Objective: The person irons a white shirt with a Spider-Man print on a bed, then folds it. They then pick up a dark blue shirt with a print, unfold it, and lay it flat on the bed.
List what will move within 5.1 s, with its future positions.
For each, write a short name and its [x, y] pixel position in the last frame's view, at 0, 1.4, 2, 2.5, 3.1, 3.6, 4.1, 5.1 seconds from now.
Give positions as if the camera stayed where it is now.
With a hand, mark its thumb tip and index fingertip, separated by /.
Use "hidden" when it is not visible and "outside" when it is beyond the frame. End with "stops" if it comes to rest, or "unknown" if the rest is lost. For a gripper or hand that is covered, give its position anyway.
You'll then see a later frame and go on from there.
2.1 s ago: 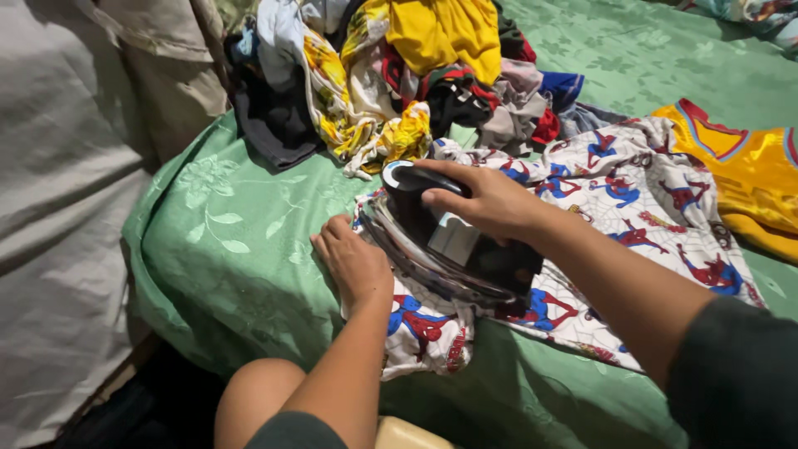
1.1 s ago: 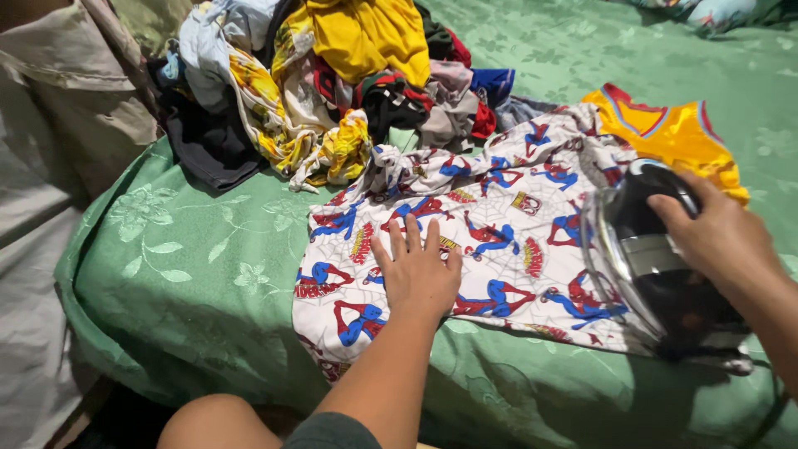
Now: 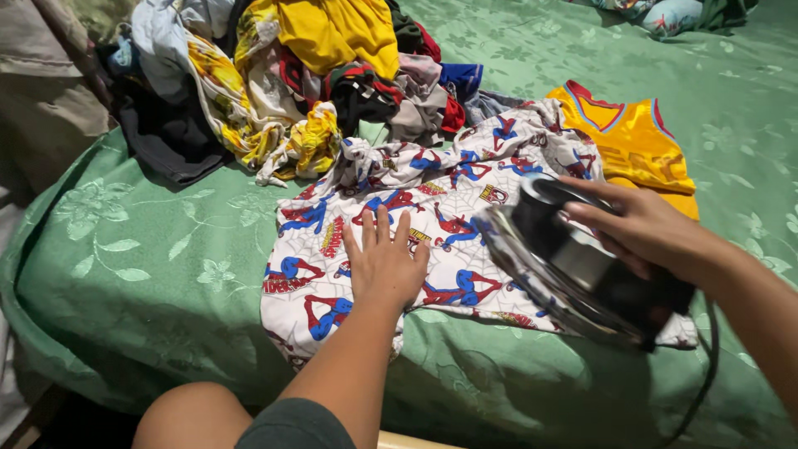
black clothes iron: [583, 264] [467, 194] [387, 246] [313, 244] [322, 270] [274, 260] [289, 269] [591, 206]
white Spider-Man print shirt: [455, 231] [501, 198] [464, 226] [488, 203] [499, 193] [495, 217] stops
left hand: [426, 244]/[403, 211] [354, 183]/[345, 146] [291, 225]/[278, 219] [290, 230]/[274, 233] [277, 234]/[260, 227] [251, 238]/[223, 224] [249, 240]/[219, 222] [450, 229]/[429, 200]
right hand: [566, 209]/[562, 183] [467, 168]/[477, 139] [421, 158]/[419, 133] [348, 195]/[349, 157] [384, 227]/[374, 186] [308, 209]/[310, 168] [321, 220]/[317, 176] [572, 168]/[595, 144]

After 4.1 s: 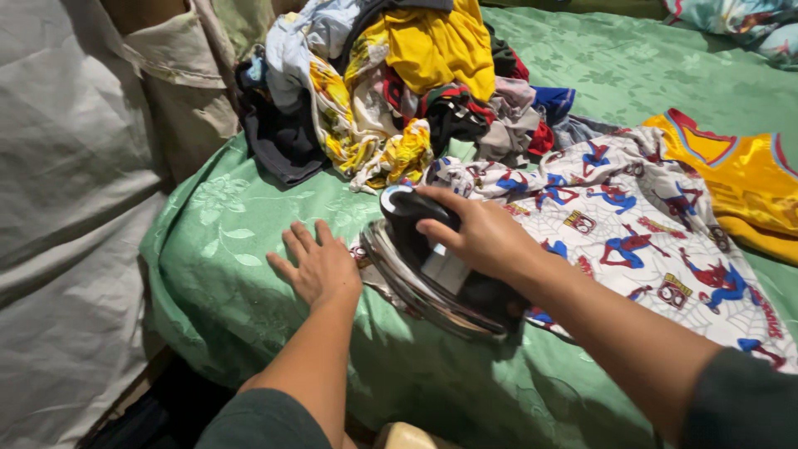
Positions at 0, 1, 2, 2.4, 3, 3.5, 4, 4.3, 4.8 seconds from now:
black clothes iron: [445, 269] [710, 247] outside outside outside stops
white Spider-Man print shirt: [580, 237] [580, 237] [580, 237] [580, 237] [580, 237] [575, 236] [603, 269] [602, 268] [578, 262]
left hand: [341, 240]/[317, 221] [531, 253]/[510, 222] [628, 305]/[603, 238] [648, 361]/[633, 267] [609, 364]/[610, 293] [474, 302]/[476, 260] [530, 313]/[512, 303] [512, 242]/[506, 225] [520, 289]/[527, 265]
right hand: [420, 230]/[417, 190] [674, 205]/[703, 182] outside outside [639, 300]/[643, 276] [637, 315]/[638, 298] [679, 314]/[681, 304] [694, 279]/[678, 260] [646, 283]/[649, 271]

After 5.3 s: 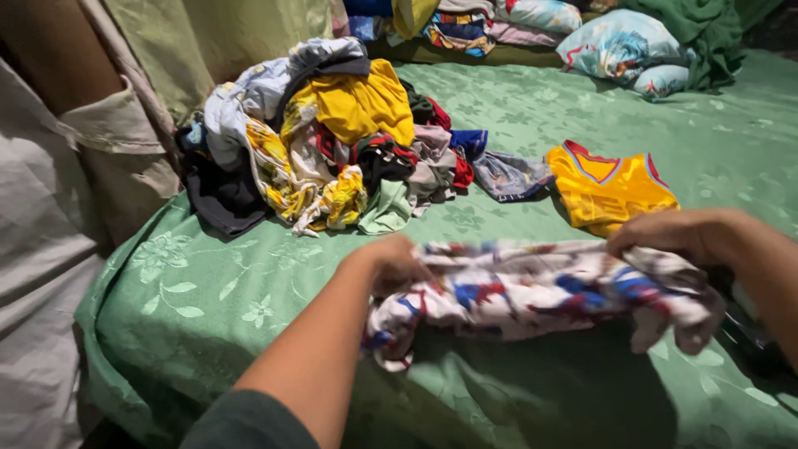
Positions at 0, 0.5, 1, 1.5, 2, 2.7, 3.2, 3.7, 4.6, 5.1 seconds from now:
white Spider-Man print shirt: [530, 289] [498, 258] [493, 222] [501, 225] [508, 231] [514, 236] [506, 288] [506, 297] [501, 261] [500, 240]
left hand: [440, 286]/[420, 279] [387, 216]/[379, 223] [412, 195]/[395, 172] [384, 245]/[366, 245] [348, 211]/[320, 214] [388, 244]/[380, 235] [424, 258]/[409, 264] [428, 270]/[421, 262] [384, 161]/[369, 148] [417, 240]/[397, 209]
right hand: [617, 251]/[617, 264] [592, 200]/[586, 204] [552, 206]/[556, 192] [587, 271]/[604, 281] [661, 213]/[659, 218] [651, 245]/[658, 248] [639, 287]/[652, 260] [615, 319]/[618, 320] [616, 151]/[606, 154] [526, 228]/[534, 218]

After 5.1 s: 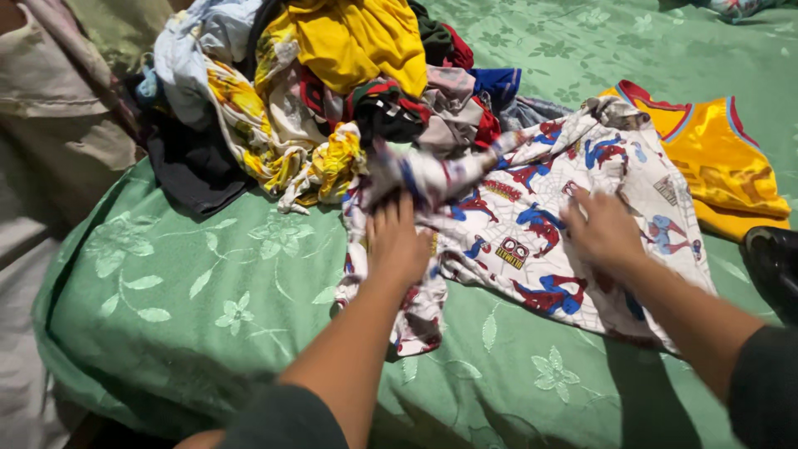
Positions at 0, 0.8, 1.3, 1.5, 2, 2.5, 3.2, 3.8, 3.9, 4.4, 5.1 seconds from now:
white Spider-Man print shirt: [530, 224] [530, 235] [530, 232] [526, 235] [540, 241] [542, 269] [532, 251] [530, 255] [528, 255] [529, 281] [528, 282]
left hand: [430, 227]/[404, 189] [396, 284]/[410, 273] [407, 302]/[419, 298] [408, 304]/[419, 301] [408, 300]/[421, 290] [443, 284]/[428, 254] [374, 162]/[361, 150] [361, 271]/[340, 263] [346, 269]/[325, 260] [359, 338]/[349, 316] [420, 248]/[410, 214]
right hand: [564, 212]/[574, 198] [691, 309]/[705, 312] [656, 294]/[685, 297] [675, 284]/[696, 282] [696, 296]/[710, 305] [698, 296]/[718, 270] [603, 288]/[623, 251] [597, 320]/[607, 273] [604, 349]/[607, 295] [669, 359]/[676, 365] [671, 237]/[689, 232]

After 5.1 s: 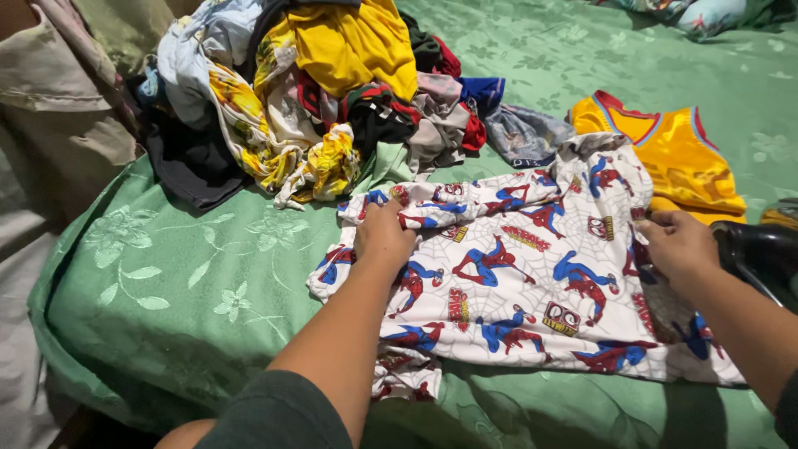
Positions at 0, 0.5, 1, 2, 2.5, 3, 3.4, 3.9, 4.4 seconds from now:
white Spider-Man print shirt: [511, 268] [502, 275] [495, 270] [496, 227] [528, 224] [526, 226] [521, 226] [525, 228] [515, 228]
left hand: [411, 234]/[401, 203] [358, 206]/[354, 195] [353, 185]/[357, 190] [361, 245]/[325, 233] [396, 259]/[374, 247] [371, 256]/[353, 230] [426, 332]/[422, 283] [370, 270]/[378, 279] [378, 255]/[359, 219]
right hand: [640, 225]/[656, 221] [644, 221]/[661, 210] [594, 181]/[591, 175] [579, 259]/[585, 232] [481, 324]/[473, 278] [480, 293]/[484, 276] [460, 317]/[467, 302] [484, 298]/[482, 317] [546, 295]/[547, 276]

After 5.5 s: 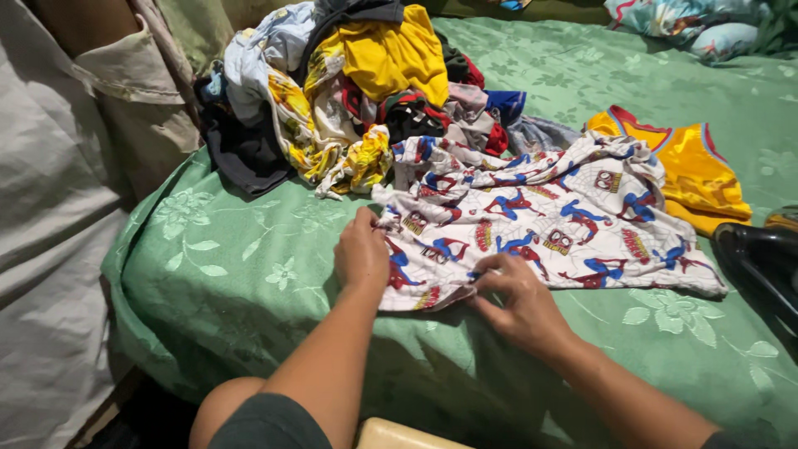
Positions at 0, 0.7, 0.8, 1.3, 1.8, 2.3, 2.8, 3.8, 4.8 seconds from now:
white Spider-Man print shirt: [530, 222] [524, 220] [524, 220] [518, 215] [518, 234] [505, 233] [507, 200] [526, 206] [537, 228]
left hand: [380, 232]/[372, 224] [425, 254]/[423, 245] [419, 243]/[420, 235] [422, 216]/[417, 188] [408, 210]/[394, 207] [419, 168]/[412, 156] [435, 121]/[407, 98] [462, 255]/[477, 246] [437, 271]/[441, 240]
right hand: [475, 302]/[480, 294] [502, 272]/[497, 259] [513, 263]/[509, 255] [596, 236]/[599, 228] [595, 260]/[597, 262] [560, 207]/[552, 179] [557, 151]/[590, 109] [732, 230]/[742, 227] [477, 298]/[480, 249]

